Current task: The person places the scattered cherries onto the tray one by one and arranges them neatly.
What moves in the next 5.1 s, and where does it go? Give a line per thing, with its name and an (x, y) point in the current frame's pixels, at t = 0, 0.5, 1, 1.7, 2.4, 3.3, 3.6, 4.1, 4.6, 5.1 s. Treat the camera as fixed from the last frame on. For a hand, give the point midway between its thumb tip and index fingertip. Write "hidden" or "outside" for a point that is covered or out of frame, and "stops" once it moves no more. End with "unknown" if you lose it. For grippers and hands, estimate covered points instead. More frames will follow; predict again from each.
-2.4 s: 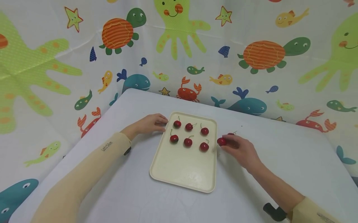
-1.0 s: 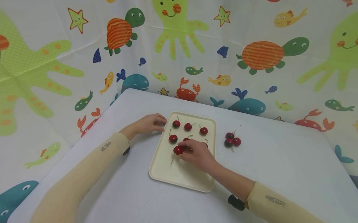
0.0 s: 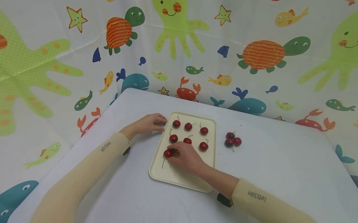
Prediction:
right hand: (164, 154) (166, 154) (173, 151) (194, 148) (218, 144) (241, 139) (242, 138) (237, 139) (234, 139) (234, 140)

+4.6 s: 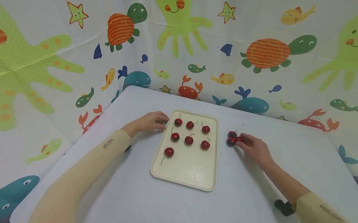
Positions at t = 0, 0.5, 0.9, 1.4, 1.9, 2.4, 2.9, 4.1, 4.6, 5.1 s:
red cherry: (239, 141) (239, 141) (239, 141) (236, 140) (222, 143) (208, 146) (196, 150) (181, 158) stops
right hand: (236, 139) (236, 140) (237, 140) (234, 140) (218, 144) (203, 148) (192, 151) (175, 160) (175, 159) (176, 156)

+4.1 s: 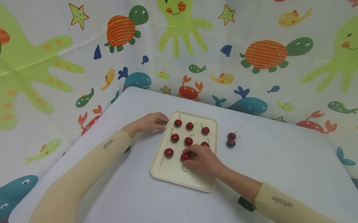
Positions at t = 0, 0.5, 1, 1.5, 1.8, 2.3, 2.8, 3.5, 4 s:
right hand: (179, 159) (180, 158) (181, 155) (188, 151) (195, 149) (210, 147) (222, 147) (231, 146) (232, 145)

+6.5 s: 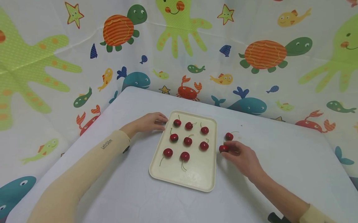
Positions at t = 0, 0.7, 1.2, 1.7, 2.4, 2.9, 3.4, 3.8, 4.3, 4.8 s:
red cherry with dark patch: (223, 149) (216, 156) (207, 160) (203, 161) stops
right hand: (221, 149) (212, 156) (203, 161) (199, 162) (198, 162) (198, 163) (200, 163) (204, 157) (216, 145) (227, 139)

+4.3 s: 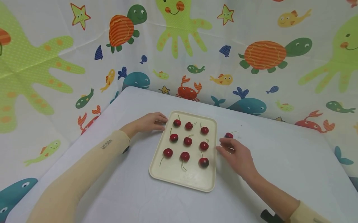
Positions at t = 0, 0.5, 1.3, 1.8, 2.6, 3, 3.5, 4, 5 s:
dark red cherry: (229, 136) (229, 136) (229, 136) (228, 136) (228, 135) (226, 134) (219, 135) (204, 148) (181, 178)
right hand: (215, 145) (227, 139) (231, 135) (228, 136) (227, 134) (224, 134) (217, 135) (200, 150) (177, 178)

